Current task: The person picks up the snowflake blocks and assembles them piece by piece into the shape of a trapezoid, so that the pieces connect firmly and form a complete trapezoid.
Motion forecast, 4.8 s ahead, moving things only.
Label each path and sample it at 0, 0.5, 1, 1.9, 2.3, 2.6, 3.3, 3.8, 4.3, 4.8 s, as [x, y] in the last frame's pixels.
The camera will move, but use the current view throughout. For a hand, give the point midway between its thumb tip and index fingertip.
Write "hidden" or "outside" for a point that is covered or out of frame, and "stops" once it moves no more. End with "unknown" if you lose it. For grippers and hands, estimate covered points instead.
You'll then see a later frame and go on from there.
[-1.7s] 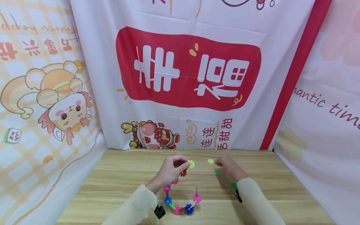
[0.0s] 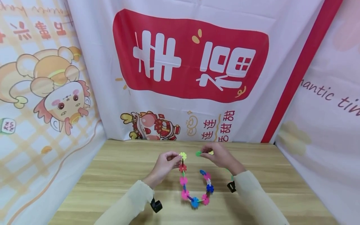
multicolored snowflake block chain: [195, 202] [196, 204] [195, 205] [196, 213] [196, 213] [196, 214] [196, 215] [196, 215] stops
yellow snowflake block: [183, 156] [182, 158] [182, 159] [184, 164] [182, 166] [182, 166] [182, 167] stops
light green snowflake block: [199, 153] [189, 153] [187, 154] [187, 159] hidden hidden hidden hidden hidden hidden
yellow snowflake block: [211, 153] [211, 153] [211, 153] [211, 153] [211, 153] [211, 153] [206, 158] [194, 158] [190, 159] [192, 161]
left hand: [179, 156] [178, 158] [178, 159] [185, 157] [183, 159] [183, 160] [183, 160] [182, 160] [183, 160] [185, 162]
right hand: [197, 155] [188, 154] [186, 153] [188, 157] [203, 149] [208, 153] [204, 158] [192, 157] [188, 157] [189, 159]

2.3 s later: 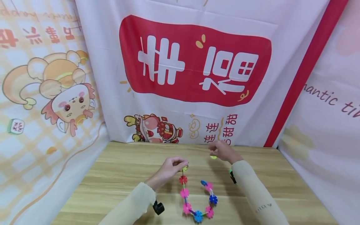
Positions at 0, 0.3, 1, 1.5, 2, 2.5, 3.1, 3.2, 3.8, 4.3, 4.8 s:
multicolored snowflake block chain: [198, 216] [199, 218] [199, 218] [198, 218] [199, 219] [198, 221] [191, 222] stops
yellow snowflake block: [184, 168] [184, 169] [184, 170] [183, 170] [184, 170] [185, 172] [184, 171] [183, 171] [183, 172] [180, 174] [180, 175]
yellow snowflake block: [213, 157] [213, 157] [209, 161] [196, 161] [193, 161] [194, 163] [192, 163] [191, 163] [190, 165] [188, 166] [187, 167]
dark green snowflake block: [237, 182] [237, 182] [237, 182] [237, 182] [237, 182] [237, 182] [237, 182] [237, 182] [237, 182] [238, 187] [212, 176]
right hand: [206, 152] [210, 156] [207, 161] [195, 160] [191, 160] [192, 161] [198, 159] [207, 159] [232, 179] [233, 184] [212, 177]

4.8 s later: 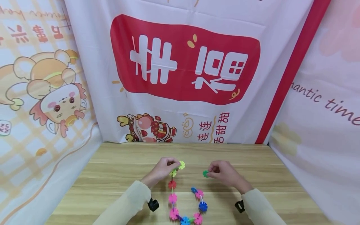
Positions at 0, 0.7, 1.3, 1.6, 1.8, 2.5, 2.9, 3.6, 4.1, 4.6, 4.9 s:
multicolored snowflake block chain: [185, 221] [185, 221] [186, 221] [187, 221] [187, 221] [189, 223] [189, 223] [182, 220] [187, 219] [186, 217] [186, 214]
yellow snowflake block: [174, 173] [173, 172] [175, 171] [175, 172] [175, 171] [175, 176] [173, 177] [172, 177] [173, 171] [172, 167] [171, 164]
yellow snowflake block: [181, 165] [181, 165] [182, 163] [181, 164] [181, 163] [181, 165] [180, 167] [178, 166] [178, 160] [177, 156] [177, 153]
dark green snowflake block: [205, 173] [186, 168] [186, 167] [185, 167] [185, 166] [186, 170] [185, 170] [184, 171] [184, 164] [183, 160] [182, 157]
light green snowflake block: [225, 169] [225, 169] [225, 169] [225, 169] [225, 169] [225, 169] [225, 169] [225, 169] [206, 169] [193, 163] [188, 159]
left hand: [178, 164] [177, 163] [178, 161] [178, 162] [178, 161] [182, 167] [182, 170] [180, 169] [180, 162] [179, 159] [179, 156]
right hand: [205, 174] [186, 171] [184, 171] [184, 171] [183, 170] [187, 172] [216, 166] [221, 171] [204, 167] [192, 162] [188, 158]

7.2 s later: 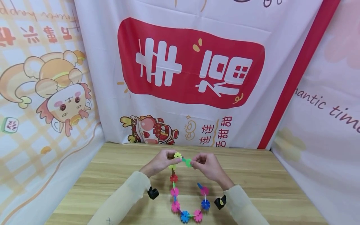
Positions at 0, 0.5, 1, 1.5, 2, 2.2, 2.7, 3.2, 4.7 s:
multicolored snowflake block chain: [185, 217] [187, 219] [188, 219] [188, 221] [197, 217] [201, 215] [205, 214] [206, 216] [211, 205]
yellow snowflake block: [172, 166] [172, 168] [171, 169] [171, 173] [170, 177] [170, 178] [171, 180] [173, 181] [175, 183]
yellow snowflake block: [178, 156] [179, 159] [177, 159] [176, 162] [176, 166] [177, 168] [178, 169] [180, 171] [180, 171]
light green snowflake block: [188, 163] [187, 165] [186, 165] [186, 168] [185, 173] [186, 175] [187, 177] stops
left hand: [180, 158] [181, 161] [180, 162] [179, 165] [178, 170] [178, 171] [179, 174] [182, 176] [186, 178]
right hand: [188, 163] [187, 165] [198, 182] [193, 188] [193, 179] [194, 177] [194, 176] [194, 178] [194, 171]

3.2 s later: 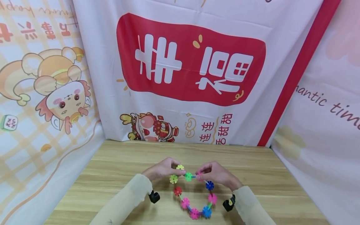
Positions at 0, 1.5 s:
multicolored snowflake block chain: [206, 212] [211, 202]
right hand: [194, 176] [194, 168]

